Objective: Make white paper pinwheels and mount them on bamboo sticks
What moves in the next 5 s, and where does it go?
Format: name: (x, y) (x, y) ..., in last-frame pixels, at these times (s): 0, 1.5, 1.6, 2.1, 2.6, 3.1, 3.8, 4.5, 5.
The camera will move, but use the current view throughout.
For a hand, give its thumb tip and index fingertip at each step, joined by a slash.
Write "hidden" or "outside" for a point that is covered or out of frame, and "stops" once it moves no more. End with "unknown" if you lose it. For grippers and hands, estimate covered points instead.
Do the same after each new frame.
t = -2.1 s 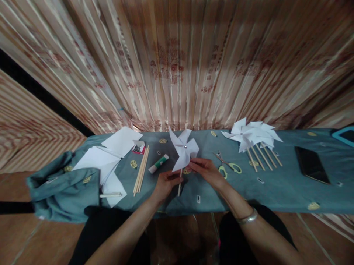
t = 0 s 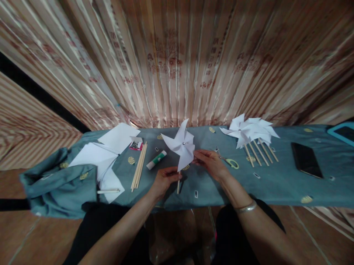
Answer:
white paper pinwheel on a bamboo stick: (183, 146) (185, 147) (185, 147) (184, 146) (184, 146) (183, 146) (183, 144) (207, 136) (236, 131)
right hand: (194, 153)/(192, 156) (201, 146)/(199, 145) (200, 146)/(198, 146) (198, 149)/(195, 151) (195, 151)/(195, 150) (190, 155)/(190, 157) (181, 165)/(180, 164) (208, 156)/(209, 159) (240, 146)/(239, 147)

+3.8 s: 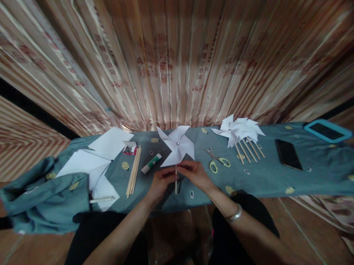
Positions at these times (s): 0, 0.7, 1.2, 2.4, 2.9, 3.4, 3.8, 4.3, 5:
white paper pinwheel on a bamboo stick: (178, 146) (200, 138) (227, 131) (226, 134) stops
square white paper sheet: hidden hidden hidden hidden hidden hidden (83, 170) (87, 162) (164, 166)
left hand: (180, 177)/(179, 169) (180, 182)/(178, 172) (184, 181)/(182, 173) (180, 194)/(182, 190) (179, 201)/(183, 195) (176, 195)/(178, 199) (182, 203)/(185, 199) (180, 203)/(183, 194) (169, 196)/(172, 197)
right hand: (176, 168)/(175, 167) (202, 157)/(203, 160) (231, 146)/(230, 146) (195, 168)/(193, 168) unknown

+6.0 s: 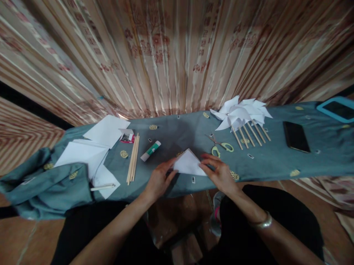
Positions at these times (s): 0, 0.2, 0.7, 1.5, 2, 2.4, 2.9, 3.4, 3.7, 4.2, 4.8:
square white paper sheet: (189, 164) (188, 163) (188, 163) (188, 163) (187, 163) (188, 163) (189, 164) (189, 164) (189, 164) (193, 158) (178, 165)
left hand: (177, 171)/(178, 161) (181, 179)/(188, 169) (187, 190)/(190, 171) (188, 190)/(189, 171) (189, 192)/(190, 172) (189, 192)/(189, 171) (177, 190)/(177, 171) (170, 191)/(167, 171) (171, 186)/(167, 169) (169, 180)/(166, 161) (175, 175)/(184, 166)
right hand: (200, 165)/(199, 166) (198, 162)/(198, 164) (199, 162)/(200, 165) (200, 161)/(200, 163) (197, 163)/(198, 158) (192, 171)/(196, 157) (206, 173)/(208, 157) (218, 174)/(213, 163) (204, 173)/(204, 166) (211, 163)/(211, 165) (195, 174)/(190, 169)

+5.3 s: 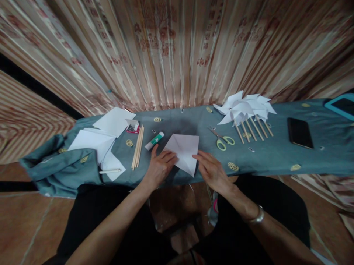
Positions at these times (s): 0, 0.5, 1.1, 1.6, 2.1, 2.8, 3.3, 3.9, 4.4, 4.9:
square white paper sheet: (184, 152) (188, 166) (185, 162) (184, 160) (183, 161) (183, 161) (183, 161) (183, 159) (184, 161) (186, 162)
left hand: (175, 163)/(179, 161) (177, 178)/(181, 175) (175, 168)/(174, 156) (181, 170)/(182, 158) (190, 183)/(191, 165) (190, 185)/(191, 164) (190, 184)/(191, 164) (189, 185)/(190, 165) (185, 183)/(189, 165) (162, 188)/(167, 172)
right hand: (201, 163)/(190, 156) (205, 173)/(199, 172) (199, 161)/(198, 163) (197, 159)/(198, 163) (197, 158)/(199, 162) (197, 158)/(198, 161) (197, 157)/(198, 161) (191, 163)/(196, 153) (196, 165)/(199, 153) (213, 163)/(211, 154)

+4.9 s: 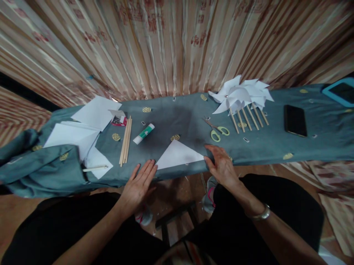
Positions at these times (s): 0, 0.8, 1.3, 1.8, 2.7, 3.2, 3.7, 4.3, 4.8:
square white paper sheet: (178, 155) (176, 155) (173, 151) (164, 137) (157, 123) (145, 115) (152, 116) stops
green-handled scissors: (216, 130) (216, 130) (216, 130) (212, 131) (209, 135) (191, 157) (189, 155) stops
left hand: (153, 183)/(158, 167) (165, 169)/(162, 149) (161, 154)/(162, 145) (152, 143)/(152, 143) (144, 126)/(141, 125) (136, 122)/(132, 120) (143, 124)/(140, 122) stops
right hand: (206, 156)/(204, 147) (187, 157)/(185, 150) (190, 150)/(186, 151) (212, 133)/(208, 128) (211, 141)/(210, 136) (188, 165)/(182, 155) (185, 165)/(180, 155) stops

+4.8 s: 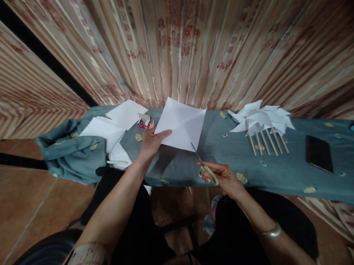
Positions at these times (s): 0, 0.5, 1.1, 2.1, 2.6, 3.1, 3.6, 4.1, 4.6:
square white paper sheet: (181, 125) (184, 129) (187, 131) (191, 134) (192, 136) (192, 137) (191, 136) (189, 135) (204, 165)
green-handled scissors: (204, 166) (204, 166) (204, 165) (204, 165) (205, 164) (205, 165) (205, 169) (240, 161) (231, 154)
left hand: (172, 131)/(167, 129) (175, 134)/(171, 131) (178, 136)/(174, 133) (181, 139)/(178, 137) (183, 141)/(179, 139) (183, 142)/(179, 139) (182, 140)/(178, 138) (180, 139)/(177, 137) (194, 163)/(189, 161)
right hand: (202, 174)/(197, 165) (202, 174)/(197, 164) (201, 172)/(197, 165) (202, 171)/(199, 168) (202, 171)/(200, 171) (201, 170)/(201, 171) (202, 175)/(198, 172) (238, 166)/(227, 160) (222, 162)/(224, 151)

